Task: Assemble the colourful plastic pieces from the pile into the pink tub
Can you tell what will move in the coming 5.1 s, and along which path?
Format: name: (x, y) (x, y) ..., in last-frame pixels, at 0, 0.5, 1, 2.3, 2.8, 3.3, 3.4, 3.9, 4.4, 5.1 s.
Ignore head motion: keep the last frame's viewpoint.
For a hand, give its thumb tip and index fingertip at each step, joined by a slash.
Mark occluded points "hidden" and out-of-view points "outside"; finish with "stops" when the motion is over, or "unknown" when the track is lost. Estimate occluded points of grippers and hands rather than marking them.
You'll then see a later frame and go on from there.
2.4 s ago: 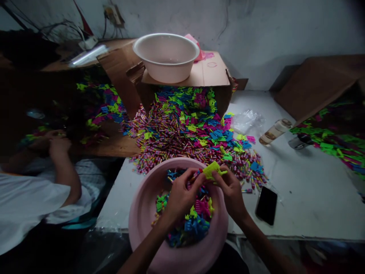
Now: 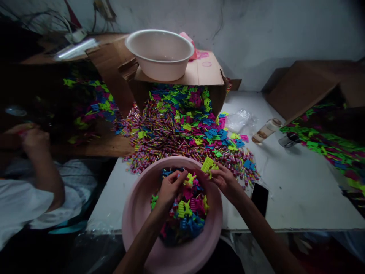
yellow-green plastic piece: (209, 166) (200, 182) (200, 182) (200, 191) (201, 195) (201, 189) (201, 189) (205, 198) (198, 204) (194, 196)
handful of small pink striped sticks: (178, 180) (179, 181) (179, 182) (182, 194) (189, 196) (190, 192) (189, 190) (193, 194) (186, 198) (174, 190)
left hand: (188, 172)/(186, 181) (193, 181)/(189, 176) (191, 180)/(189, 178) (190, 197)/(190, 194) (189, 199)/(188, 200) (191, 198)/(192, 192) (193, 198)/(194, 191) (195, 203)/(194, 193) (189, 203)/(190, 202) (188, 190)/(188, 189)
right hand: (211, 171)/(211, 166) (204, 181)/(201, 179) (204, 185)/(203, 172) (199, 195)/(198, 190) (200, 198)/(196, 193) (201, 192)/(199, 187) (201, 193)/(198, 186) (204, 196)/(201, 188) (200, 204)/(193, 197) (198, 192)/(195, 187)

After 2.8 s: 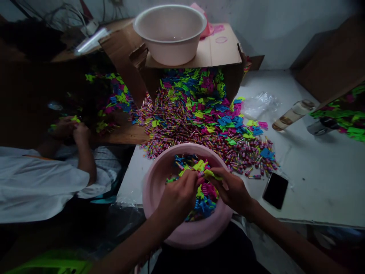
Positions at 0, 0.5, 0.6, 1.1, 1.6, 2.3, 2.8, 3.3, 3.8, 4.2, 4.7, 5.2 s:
handful of small pink striped sticks: (199, 177) (201, 173) (200, 171) (203, 174) (196, 178) (185, 171) (197, 172) (198, 170) (193, 174) (186, 170) (195, 172) (194, 174)
left hand: (199, 180)/(199, 182) (201, 179)/(202, 174) (204, 179)/(204, 172) (205, 183)/(204, 173) (199, 183)/(200, 182) (198, 171)/(199, 171) (201, 176)/(202, 171) (200, 177)/(202, 168) (199, 175)/(200, 176) (197, 166)/(200, 165) (203, 171)/(205, 169) (202, 176)/(202, 173)
right hand: (210, 180)/(206, 175) (211, 174)/(209, 169) (211, 175)/(208, 168) (214, 178)/(212, 169) (210, 186)/(204, 178) (209, 174)/(205, 169) (207, 173)/(206, 168) (207, 173)/(203, 167) (203, 173)/(201, 171) (205, 172)/(207, 171) (208, 170)/(210, 173) (208, 174)/(209, 177)

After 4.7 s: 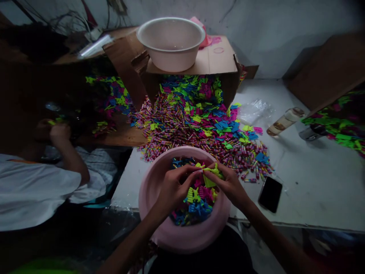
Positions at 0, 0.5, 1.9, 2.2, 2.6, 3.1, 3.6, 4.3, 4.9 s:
yellow-green plastic piece: (210, 177) (211, 180) (207, 182) (197, 169) hidden hidden hidden hidden hidden
green plastic piece: (228, 146) (228, 146) (228, 146) (228, 146) (228, 146) (228, 146) (232, 140) (211, 156) (210, 161)
handful of small pink striped sticks: (193, 174) (192, 176) (191, 184) (170, 172) (203, 177) (192, 167) (184, 168) (193, 159) (192, 162)
left hand: (201, 173)/(203, 171) (199, 178)/(200, 175) (205, 194)/(199, 187) (183, 166)/(182, 169) (216, 174)/(207, 166) (191, 156)/(193, 162) (192, 162)/(191, 164) (198, 160)/(199, 157) (197, 162)/(198, 157)
right hand: (206, 172)/(207, 175) (205, 176)/(206, 179) (201, 175)/(200, 178) (202, 174)/(201, 169) unknown

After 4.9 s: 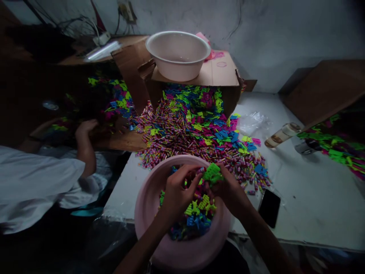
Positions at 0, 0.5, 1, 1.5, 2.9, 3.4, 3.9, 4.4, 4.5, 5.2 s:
green plastic piece: (213, 174) (211, 172) (210, 177) (213, 173) (206, 186) stops
blue plastic piece: hidden hidden hidden hidden (221, 135) (219, 136) (213, 150) (202, 169) (204, 173) (212, 170)
handful of small pink striped sticks: (196, 174) (198, 173) (199, 177) (197, 175) hidden hidden (181, 194) (181, 172) (185, 174) (178, 168)
left hand: (201, 175)/(202, 170) (202, 175)/(207, 170) (193, 185)/(204, 175) (205, 178)/(205, 172) unknown
right hand: (217, 168)/(209, 171) (213, 173)/(210, 173) (211, 181)/(206, 177) (212, 180)/(210, 175) (219, 132)/(220, 130) (217, 134)/(222, 132) (213, 147)/(214, 150) (205, 168)/(204, 166) (204, 173)/(204, 170) (211, 175)/(211, 172)

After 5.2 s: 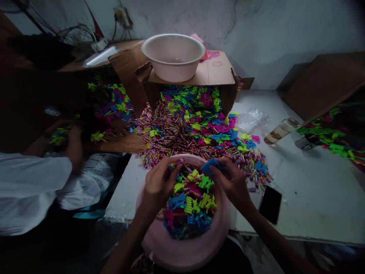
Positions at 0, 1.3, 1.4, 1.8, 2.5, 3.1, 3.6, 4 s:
blue plastic piece: (209, 167) (206, 172) (207, 172) (211, 173) (209, 173) (215, 175) (214, 178) (208, 180)
handful of small pink striped sticks: (176, 165) (191, 175) (192, 173) (200, 175) (195, 178) (196, 177) (194, 175) (194, 174)
left hand: (184, 170)/(186, 165) (192, 177)/(194, 175) (194, 176)/(196, 172) (197, 181)/(203, 173) (198, 181)/(200, 176) (200, 176)/(203, 170) (198, 179)/(204, 173) (198, 185)/(198, 175)
right hand: (209, 172)/(209, 169) (203, 176)/(200, 170) (204, 175)/(202, 170) (209, 178)/(206, 173) (206, 176)/(206, 171) (209, 176)/(210, 175) (206, 179)/(207, 180) (201, 175)/(205, 180)

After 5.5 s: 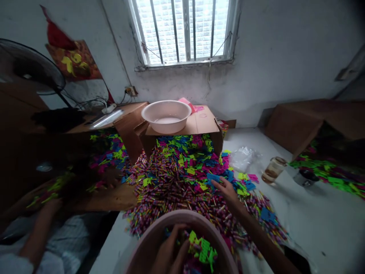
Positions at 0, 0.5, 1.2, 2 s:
blue plastic piece: (213, 179) (211, 208) (208, 233) (209, 246)
handful of small pink striped sticks: (181, 240) (187, 205) (180, 237) (191, 250)
left hand: (193, 238)/(195, 227) (202, 201)/(195, 199) (191, 236)/(191, 222) (188, 262)/(197, 248)
right hand: (212, 181)/(212, 182) (217, 204)/(209, 199) (205, 236)/(207, 227) (207, 253)/(201, 247)

